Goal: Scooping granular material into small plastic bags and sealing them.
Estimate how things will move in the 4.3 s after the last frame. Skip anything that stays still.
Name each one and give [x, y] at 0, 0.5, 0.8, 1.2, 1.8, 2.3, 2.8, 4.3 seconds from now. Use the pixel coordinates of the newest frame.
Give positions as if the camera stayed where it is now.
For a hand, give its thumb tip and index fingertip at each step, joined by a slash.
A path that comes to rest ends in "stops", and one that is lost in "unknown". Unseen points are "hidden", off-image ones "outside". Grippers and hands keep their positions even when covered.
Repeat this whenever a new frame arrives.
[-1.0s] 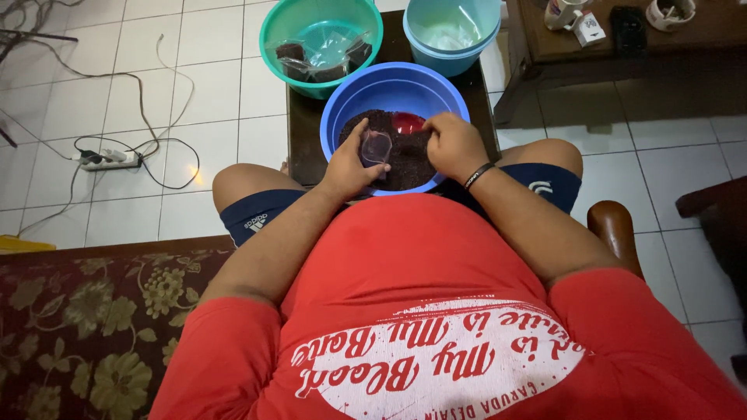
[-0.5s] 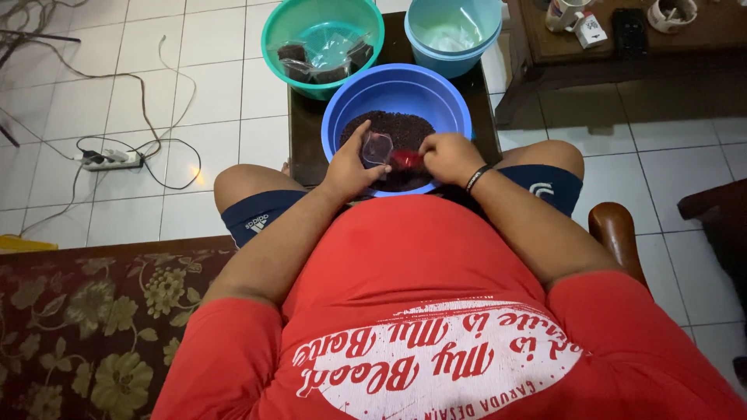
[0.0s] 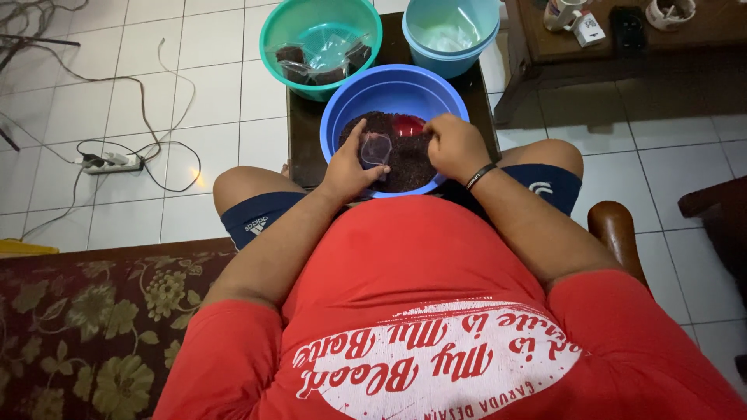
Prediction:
red plastic scoop: [407, 126] [405, 168] [394, 120] [411, 158] [408, 127] [415, 156] [411, 133] [407, 127]
right hand: [434, 138]/[425, 134] [428, 158]/[422, 161] [430, 134]/[417, 128] [431, 152]/[422, 149] [440, 131]/[429, 125] [436, 150]/[428, 148] [438, 135]/[429, 132] [437, 131]/[424, 129]

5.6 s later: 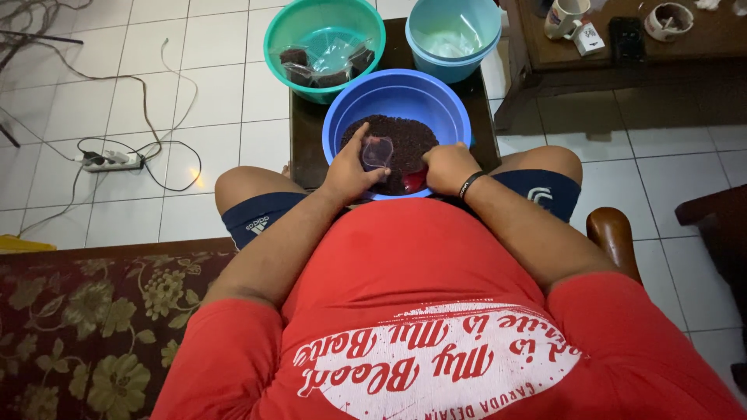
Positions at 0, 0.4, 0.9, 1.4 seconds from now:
red plastic scoop: [413, 181] [413, 134] [411, 148] [409, 167]
right hand: [435, 169]/[426, 170] [440, 138]/[431, 135] [438, 145]/[425, 145] [433, 153]/[426, 154]

